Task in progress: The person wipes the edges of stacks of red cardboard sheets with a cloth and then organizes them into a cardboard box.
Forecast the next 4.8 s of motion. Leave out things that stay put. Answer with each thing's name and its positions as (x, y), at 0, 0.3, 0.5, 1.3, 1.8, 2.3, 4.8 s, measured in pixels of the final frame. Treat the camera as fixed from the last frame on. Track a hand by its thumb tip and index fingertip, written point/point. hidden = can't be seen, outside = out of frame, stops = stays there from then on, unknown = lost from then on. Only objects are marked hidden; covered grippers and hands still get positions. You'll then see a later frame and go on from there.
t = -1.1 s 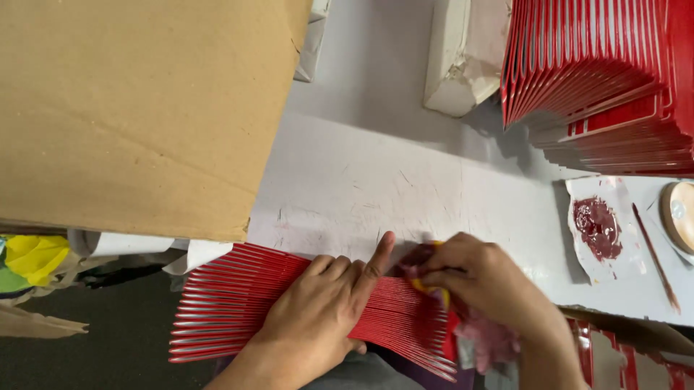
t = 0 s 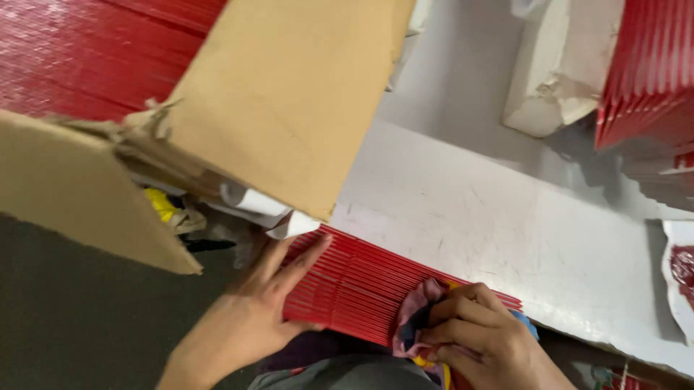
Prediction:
multicolored cloth rag: (428, 325) (365, 330) (358, 311) (425, 330) (447, 316) (398, 280) (624, 367)
stack of red cardboard sheets: (380, 295) (405, 313) (383, 296) (361, 291) (380, 298) (387, 308) hidden
left hand: (317, 332)/(329, 231) (308, 311)/(323, 226) (309, 313)/(326, 228) (308, 277)/(314, 244) (322, 316)/(319, 226) (325, 319)/(324, 232) unknown
right hand: (431, 357)/(426, 344) (318, 309)/(321, 296) (359, 337)/(341, 323) (407, 323)/(397, 320) (414, 288)/(405, 282) (361, 247)/(358, 235) (623, 365)/(612, 350)

